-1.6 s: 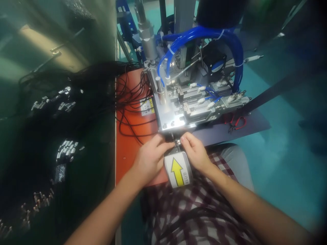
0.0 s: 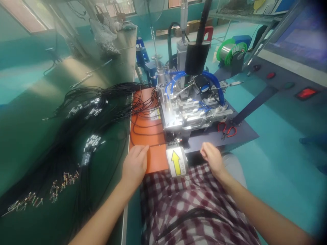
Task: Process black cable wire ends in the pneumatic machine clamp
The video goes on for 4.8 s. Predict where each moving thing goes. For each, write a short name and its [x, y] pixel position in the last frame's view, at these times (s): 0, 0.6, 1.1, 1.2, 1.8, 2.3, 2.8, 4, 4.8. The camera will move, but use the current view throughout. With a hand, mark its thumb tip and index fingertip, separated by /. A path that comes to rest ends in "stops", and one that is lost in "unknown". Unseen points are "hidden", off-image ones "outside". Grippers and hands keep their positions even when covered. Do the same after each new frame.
black cable with stripped wire ends: [151, 146] [148, 136] [150, 137] [148, 135] [149, 135] [147, 136] stops
black cable with stripped wire ends: hidden hidden hidden hidden hidden [97, 203] [140, 173] [146, 161] [144, 149]
left hand: [143, 154]/[151, 147] [142, 146]/[149, 139] [139, 144]/[148, 137] [136, 144]/[147, 136] [143, 141]/[146, 137] [143, 141]/[145, 136] [137, 142]/[148, 137] [118, 131]/[117, 124] [182, 154]/[184, 162]
right hand: [202, 142]/[206, 153] [201, 183]/[208, 194] [163, 212]/[166, 218] [149, 220]/[149, 226] [113, 218]/[82, 208] [115, 212]/[109, 213] [153, 181]/[154, 186] [171, 175]/[171, 174] [185, 149]/[185, 151]

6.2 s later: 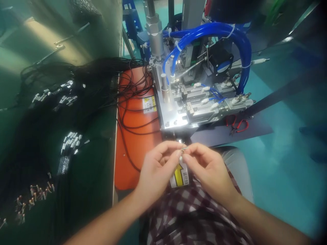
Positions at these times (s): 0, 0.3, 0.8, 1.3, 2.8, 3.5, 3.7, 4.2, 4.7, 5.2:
black cable with stripped wire ends: [130, 159] [129, 157] [123, 163] [124, 166] [125, 164] [126, 164] [126, 165] [126, 167] [128, 164] [124, 165]
left hand: [183, 151]/[184, 150] [187, 148]/[186, 152] [176, 151]/[174, 156] [177, 154]/[175, 157] [179, 156]/[175, 162] [179, 156]/[176, 163] [180, 157]/[177, 163] [183, 163]/[181, 167] [188, 168]/[184, 173] [177, 155]/[175, 161]
right hand: [183, 155]/[186, 160] [187, 151]/[189, 155] [178, 156]/[178, 156] [180, 159]/[180, 166] [179, 154]/[181, 160] [179, 157]/[183, 162] [181, 159]/[184, 163] [183, 161]/[186, 164] [185, 165]/[191, 170] [183, 152]/[182, 157]

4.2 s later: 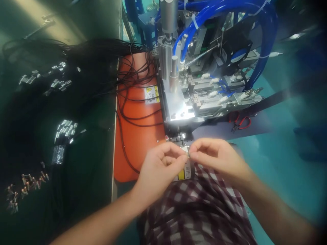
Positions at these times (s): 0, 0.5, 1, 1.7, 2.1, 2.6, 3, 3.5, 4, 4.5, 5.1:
black cable with stripped wire ends: [127, 159] [130, 157] [125, 158] [124, 158] [124, 157] [125, 156] [126, 157] [125, 157] [125, 158] [127, 142] [129, 136]
left hand: [188, 157]/[186, 162] [193, 163]/[189, 167] [182, 149]/[179, 155] [182, 148]/[178, 155] [183, 149]/[179, 158] [183, 149]/[179, 156] [184, 150]/[180, 158] [185, 151]/[181, 159] [184, 152]/[181, 159] [174, 144]/[178, 143] [166, 141]/[177, 137]
right hand: [188, 155]/[191, 158] [191, 160]/[196, 165] [188, 146]/[186, 151] [183, 148]/[184, 155] [183, 149]/[185, 157] [184, 149]/[187, 157] [188, 144]/[192, 157] [190, 152]/[192, 159] [191, 147]/[190, 157] [192, 135]/[195, 144] [188, 132]/[191, 140]

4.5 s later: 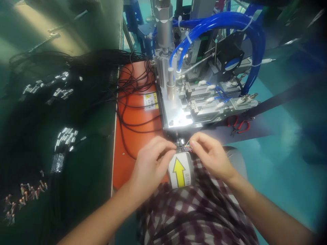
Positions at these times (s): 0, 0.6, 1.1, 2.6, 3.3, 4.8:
black cable with stripped wire ends: [127, 150] [128, 143] stops
left hand: [173, 151]/[177, 150] [165, 148]/[176, 143] [167, 147]/[175, 142] stops
right hand: [191, 141]/[194, 150] [187, 137]/[190, 146] stops

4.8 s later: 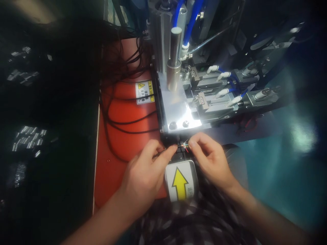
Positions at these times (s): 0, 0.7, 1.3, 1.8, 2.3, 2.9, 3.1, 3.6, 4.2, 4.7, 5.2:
left hand: [165, 156]/[174, 147] [168, 155]/[174, 148] [164, 156]/[175, 147] [161, 155]/[180, 146] stops

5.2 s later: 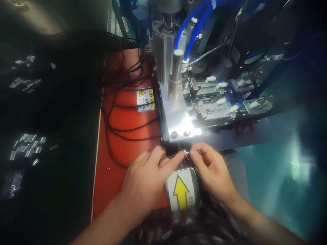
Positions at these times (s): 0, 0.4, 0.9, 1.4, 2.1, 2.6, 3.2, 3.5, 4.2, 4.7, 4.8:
right hand: [190, 150]/[191, 157] [191, 149]/[192, 157] [190, 150]/[191, 156] [189, 149]/[192, 157] [190, 152]/[191, 159] [192, 152]/[191, 158] [190, 155]/[191, 159] [188, 153]/[190, 159] [189, 146]/[189, 152] [187, 147]/[192, 159] [193, 142]/[193, 154]

